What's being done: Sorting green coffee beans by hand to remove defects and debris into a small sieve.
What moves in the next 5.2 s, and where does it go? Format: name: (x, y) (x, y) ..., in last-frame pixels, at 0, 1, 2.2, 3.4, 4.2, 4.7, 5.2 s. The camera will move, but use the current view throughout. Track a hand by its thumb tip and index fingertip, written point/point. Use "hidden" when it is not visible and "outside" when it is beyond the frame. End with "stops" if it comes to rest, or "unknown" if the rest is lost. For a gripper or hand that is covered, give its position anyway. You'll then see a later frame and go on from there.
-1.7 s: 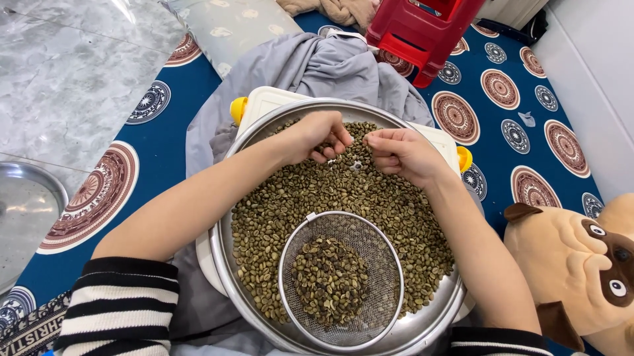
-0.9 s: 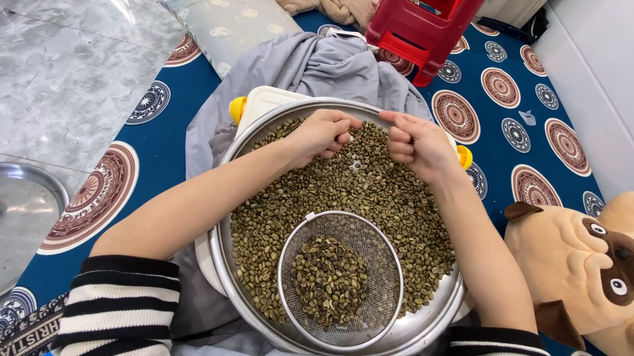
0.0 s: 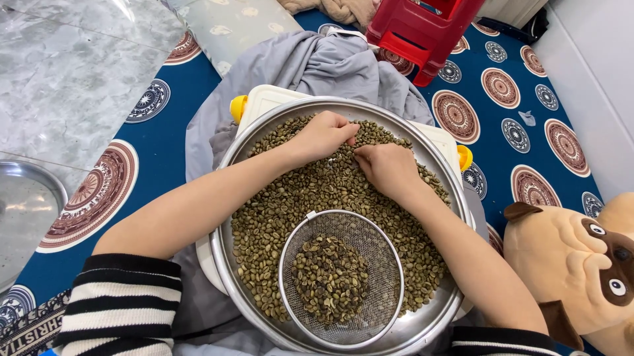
left hand: (353, 129)/(352, 145) (342, 144)/(345, 146) (343, 138)/(344, 131) (348, 156)/(345, 157) (346, 131)/(344, 133) (346, 130)/(349, 139) (349, 135)/(354, 145)
right hand: (363, 157)/(360, 154) (358, 159)/(360, 154) (406, 116)/(393, 114) (375, 165)/(378, 164) (380, 163)/(373, 159) (367, 168)/(370, 164) (374, 167)/(369, 162)

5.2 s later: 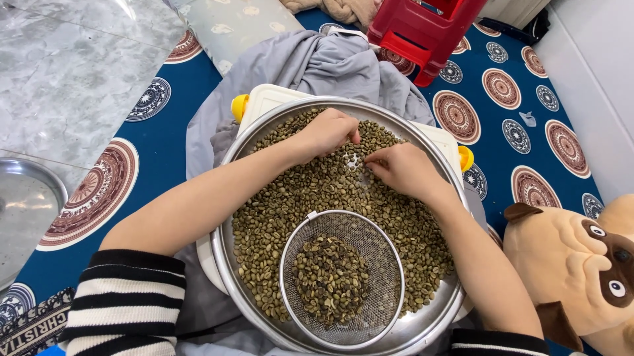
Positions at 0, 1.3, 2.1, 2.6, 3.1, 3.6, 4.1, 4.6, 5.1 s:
left hand: (351, 135)/(356, 145) (351, 152)/(344, 158) (344, 125)/(343, 131) (337, 145)/(328, 158) (347, 142)/(337, 153) (345, 133)/(340, 150) (342, 113)/(350, 115) (340, 151)/(335, 156) (332, 149)/(325, 156)
right hand: (375, 167)/(370, 162) (395, 128)/(393, 134) (361, 156)/(359, 151) (379, 130)/(377, 134) (363, 159)/(355, 158) (348, 160)/(347, 157) (382, 130)/(370, 130) (348, 170)/(341, 162) (361, 144)/(357, 145)

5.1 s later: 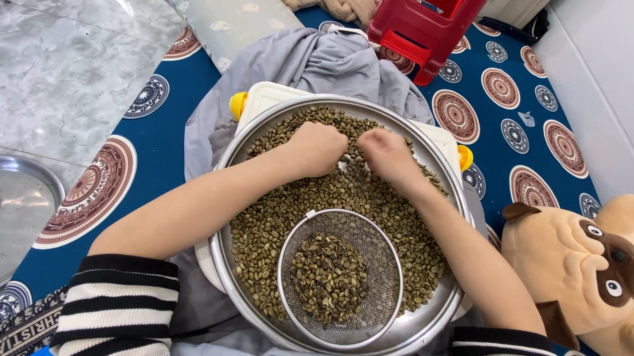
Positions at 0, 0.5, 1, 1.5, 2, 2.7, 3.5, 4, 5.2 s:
left hand: (332, 148)/(325, 155) (340, 152)/(337, 157) (341, 123)/(341, 126) (343, 114)/(329, 124) (346, 146)/(345, 150) (345, 164)/(339, 171) (332, 118)/(334, 115) (334, 145)/(336, 151) (337, 149)/(328, 152)
right hand: (362, 143)/(357, 143) (360, 170)/(351, 163) (358, 159)/(348, 155) (351, 161)/(346, 158) (379, 130)/(372, 134) (368, 158)/(363, 152) (362, 158)/(358, 153) (363, 143)/(358, 142) (350, 155)/(345, 149)

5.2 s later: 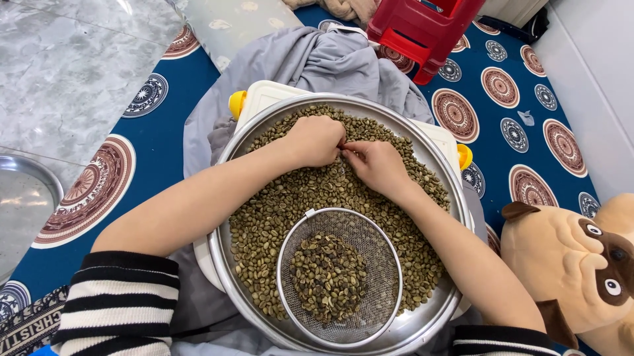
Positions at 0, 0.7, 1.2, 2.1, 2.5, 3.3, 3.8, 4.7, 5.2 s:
small handful of defective coffee beans: hidden hidden (391, 143) (400, 141) (404, 140) hidden hidden hidden hidden
left hand: (336, 148)/(327, 151) (339, 151)/(334, 149) (334, 105)/(334, 112) (337, 143)/(330, 148) (340, 115)/(338, 118) (336, 138)/(334, 142) (336, 138)/(327, 148) (338, 138)/(335, 143) (352, 113)/(350, 120)
right hand: (349, 155)/(344, 148) (353, 154)/(353, 151) (383, 126)/(374, 130) (373, 131)/(373, 135) (406, 117)/(397, 125) (375, 123)/(364, 130) (357, 146)/(353, 142) (354, 149)/(356, 147) (375, 126)/(389, 135)

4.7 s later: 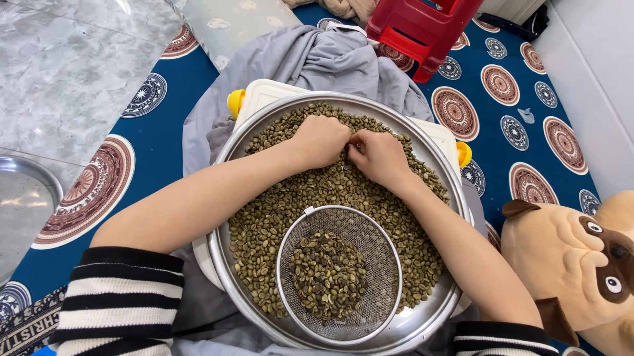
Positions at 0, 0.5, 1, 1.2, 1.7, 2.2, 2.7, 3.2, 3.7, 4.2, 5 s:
left hand: (336, 138)/(333, 142) (350, 112)/(348, 119) (336, 139)/(337, 147) (333, 135)/(328, 144) (347, 109)/(348, 119) (335, 127)/(342, 134) (342, 127)/(330, 136) (344, 126)/(343, 132) (337, 134)/(338, 136) (337, 147)/(339, 146) (351, 137)/(346, 140)
right hand: (352, 148)/(354, 146) (373, 125)/(387, 134) (352, 147)/(349, 141) (353, 148)/(347, 143) (376, 120)/(376, 124) (358, 131)/(358, 135) (356, 142)/(351, 137) (364, 122)/(363, 130) (392, 118)/(386, 112) (359, 132)/(356, 136) (376, 142)/(380, 140)

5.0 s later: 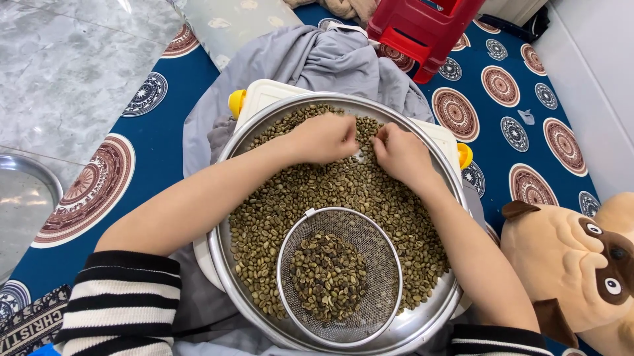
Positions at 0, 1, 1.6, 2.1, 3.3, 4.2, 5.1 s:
left hand: (352, 137)/(348, 140) (345, 111)/(356, 108) (352, 123)/(342, 127) (338, 131)/(343, 123) (349, 106)/(353, 112) (341, 137)/(342, 141) (342, 156)/(338, 158)
right hand: (377, 143)/(381, 141) (371, 141)/(365, 135) (362, 146)/(357, 141) (397, 117)/(389, 116) (360, 146)/(356, 143) (357, 146)/(354, 140) (362, 134)/(362, 137)

